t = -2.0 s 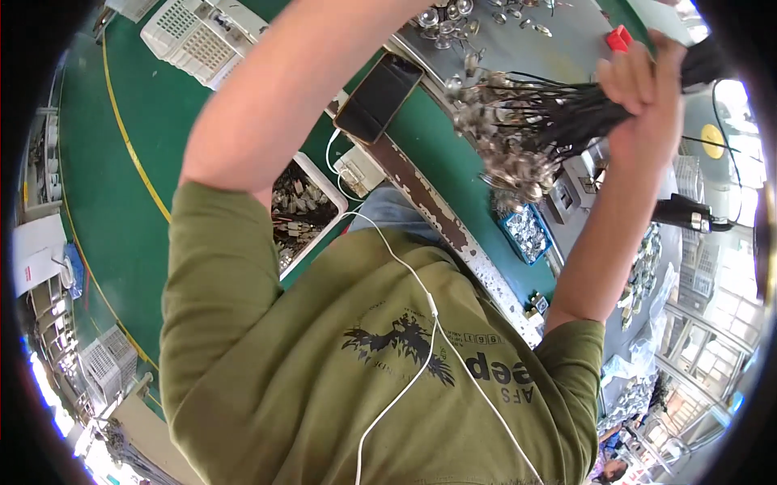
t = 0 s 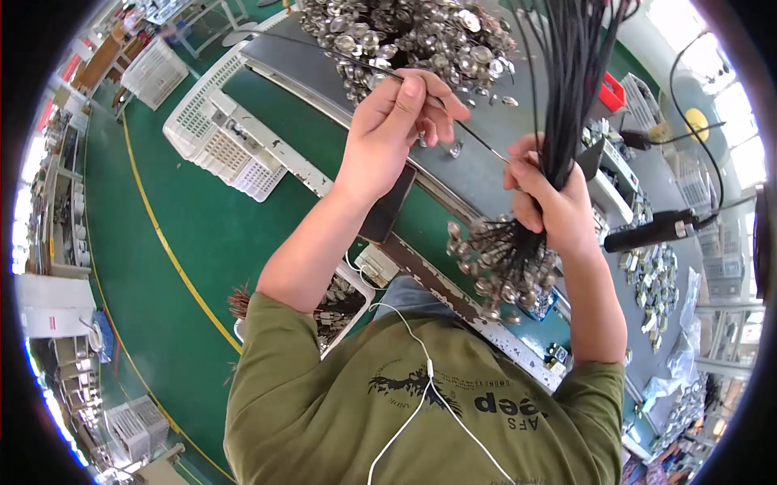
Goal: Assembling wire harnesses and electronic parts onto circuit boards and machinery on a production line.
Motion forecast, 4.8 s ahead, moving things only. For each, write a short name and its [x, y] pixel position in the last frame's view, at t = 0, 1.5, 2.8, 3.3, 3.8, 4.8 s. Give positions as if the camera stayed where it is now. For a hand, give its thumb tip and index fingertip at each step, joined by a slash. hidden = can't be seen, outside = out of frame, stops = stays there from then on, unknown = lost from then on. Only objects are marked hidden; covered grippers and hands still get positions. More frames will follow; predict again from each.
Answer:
bundle of black wires with metal caps: [561, 139] [555, 131] [564, 110] [560, 113] [553, 116] [543, 112]
single black wire with metal cap: [419, 90] [499, 110] hidden hidden hidden hidden
left hand: [399, 70]/[445, 92] [551, 18]/[546, 27] [587, 66]/[556, 15] [568, 57]/[546, 24] [559, 54]/[539, 16] [576, 47]/[557, 26]
right hand: [516, 166]/[513, 152] [543, 75]/[535, 76] [489, 147]/[490, 138] [488, 144]/[490, 135] [485, 145]/[488, 136] [476, 156]/[480, 148]

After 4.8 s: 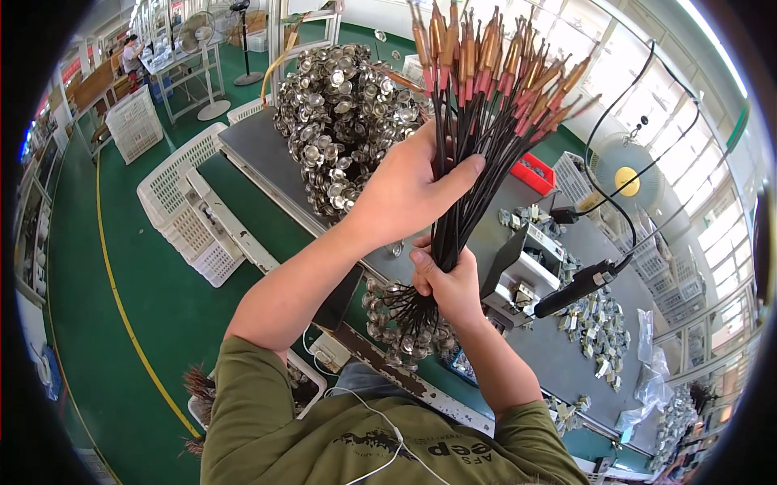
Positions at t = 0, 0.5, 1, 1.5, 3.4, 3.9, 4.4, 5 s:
bundle of black wires with metal caps: [459, 212] [460, 215] [455, 215] [465, 221] [461, 239] [459, 231] [411, 227] [434, 191]
right hand: [411, 251]/[415, 244] [412, 254]/[415, 247] [409, 255]/[412, 246] [417, 256]/[419, 247] [428, 211]/[434, 216] [425, 205]/[431, 217] [380, 250]/[398, 228] [404, 191]/[416, 195]

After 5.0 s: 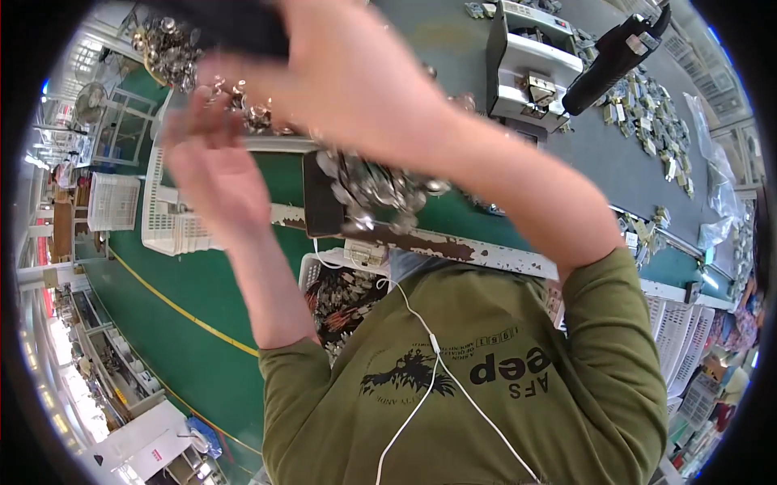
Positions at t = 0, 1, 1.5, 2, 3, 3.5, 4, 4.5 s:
bundle of black wires with metal caps: [261, 30] outside outside outside outside [387, 9] outside outside
single black wire with metal cap: hidden [361, 56] [366, 138] [344, 155] [231, 115] [248, 80] [189, 89] [194, 100]
left hand: [168, 159]/[185, 113] [377, 130]/[378, 134] [381, 188]/[376, 158] [348, 198]/[364, 195] [239, 131]/[238, 109] [187, 92]/[245, 68] [117, 175]/[111, 144] [92, 189]/[103, 176]

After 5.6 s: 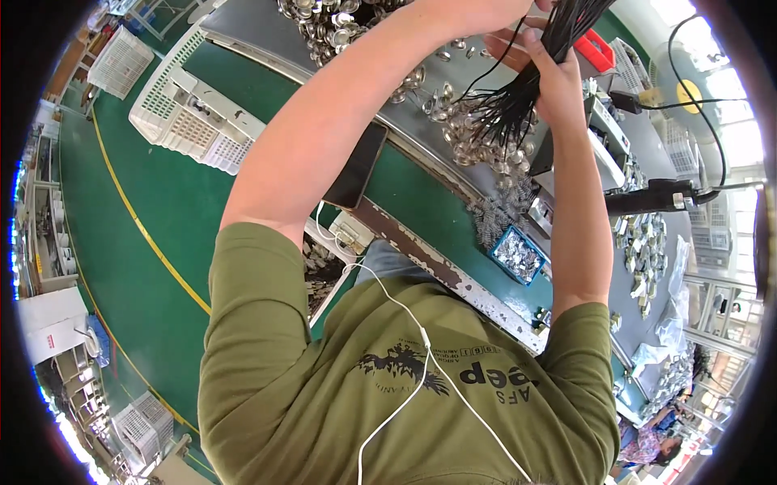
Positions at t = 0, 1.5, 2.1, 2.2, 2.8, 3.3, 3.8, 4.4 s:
bundle of black wires with metal caps: [552, 48] [557, 69] [541, 71] [538, 72] [488, 64] [484, 74] [526, 80] [546, 75]
left hand: outside outside outside outside outside outside outside/[613, 15] outside
right hand: [527, 33]/[519, 21] [478, 110]/[491, 97] [473, 132]/[470, 123] [468, 134]/[467, 126] [428, 144]/[430, 133] [422, 169]/[411, 145] [451, 144]/[439, 138] [453, 104]/[448, 97]

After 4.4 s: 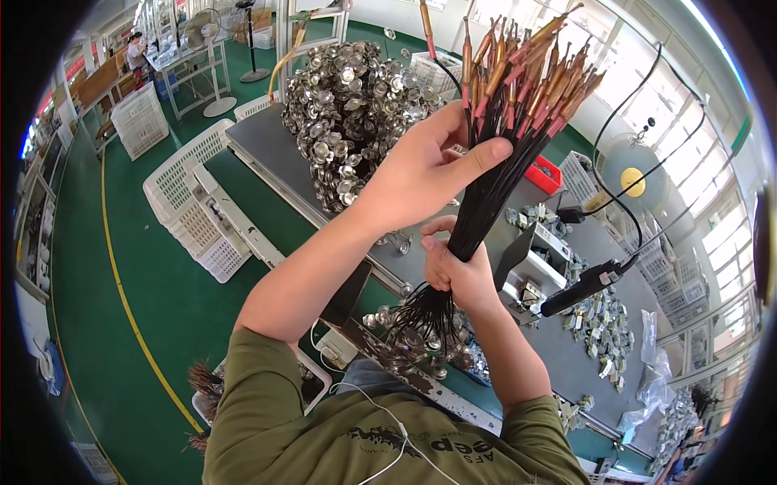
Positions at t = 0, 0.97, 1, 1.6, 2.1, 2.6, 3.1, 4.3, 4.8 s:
bundle of black wires with metal caps: [477, 216] [479, 221] [478, 222] [478, 223] [480, 222] [483, 225] [479, 228] [475, 227] [463, 226]
left hand: [508, 148]/[498, 119] [481, 137]/[488, 124] [481, 140]/[485, 125] [497, 161]/[489, 131] [491, 154]/[484, 131] [497, 153]/[495, 134] [489, 157]/[484, 121] [502, 171]/[484, 115] [530, 171]/[516, 125]
right hand: [424, 240]/[421, 235] [445, 253]/[423, 240] [447, 253]/[423, 239] [447, 252]/[422, 239] [452, 252]/[424, 237] [456, 255]/[427, 242] [450, 259]/[423, 246] [431, 249]/[419, 246] [419, 240]/[429, 247]

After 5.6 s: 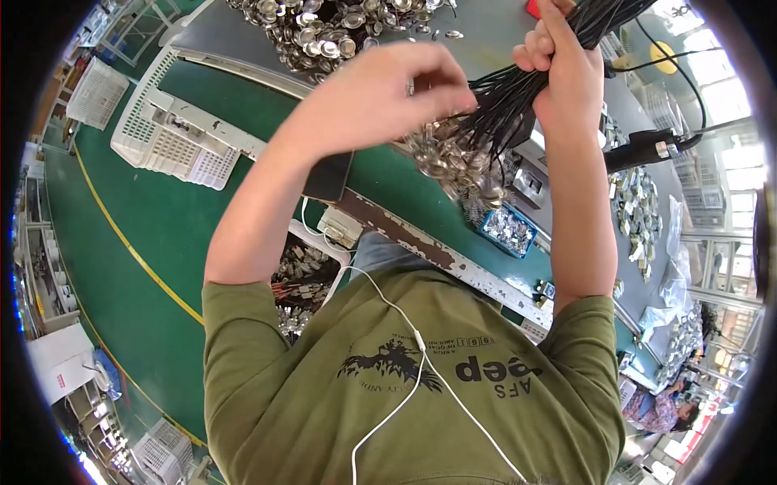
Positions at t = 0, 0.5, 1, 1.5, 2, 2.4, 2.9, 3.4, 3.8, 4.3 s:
bundle of black wires with metal caps: [565, 46] [557, 45] [555, 41] [553, 41] [559, 28] [553, 27] [573, 25] [547, 35] [534, 17] [543, 16]
single black wire with metal cap: hidden hidden [492, 59] [465, 80] [441, 100] [411, 103] [271, 188] [339, 121] [441, 46] [451, 65]
left hand: [471, 110]/[457, 89] [455, 94]/[448, 92] [445, 80]/[447, 69] [420, 141]/[402, 119] [400, 137]/[408, 136] [405, 148]/[408, 135] [260, 198]/[266, 186] [266, 109]/[267, 69] [397, 86]/[421, 47] [385, 105]/[395, 92]
right hand: [570, 12]/[556, 2] [551, 4]/[548, 32] [560, 2]/[550, 22] [592, 8]/[577, 22] [595, 2]/[575, 11] [594, 0]/[579, 9] [612, 4]/[602, 17] outside/[541, 12] [497, 1]/[490, 7] outside

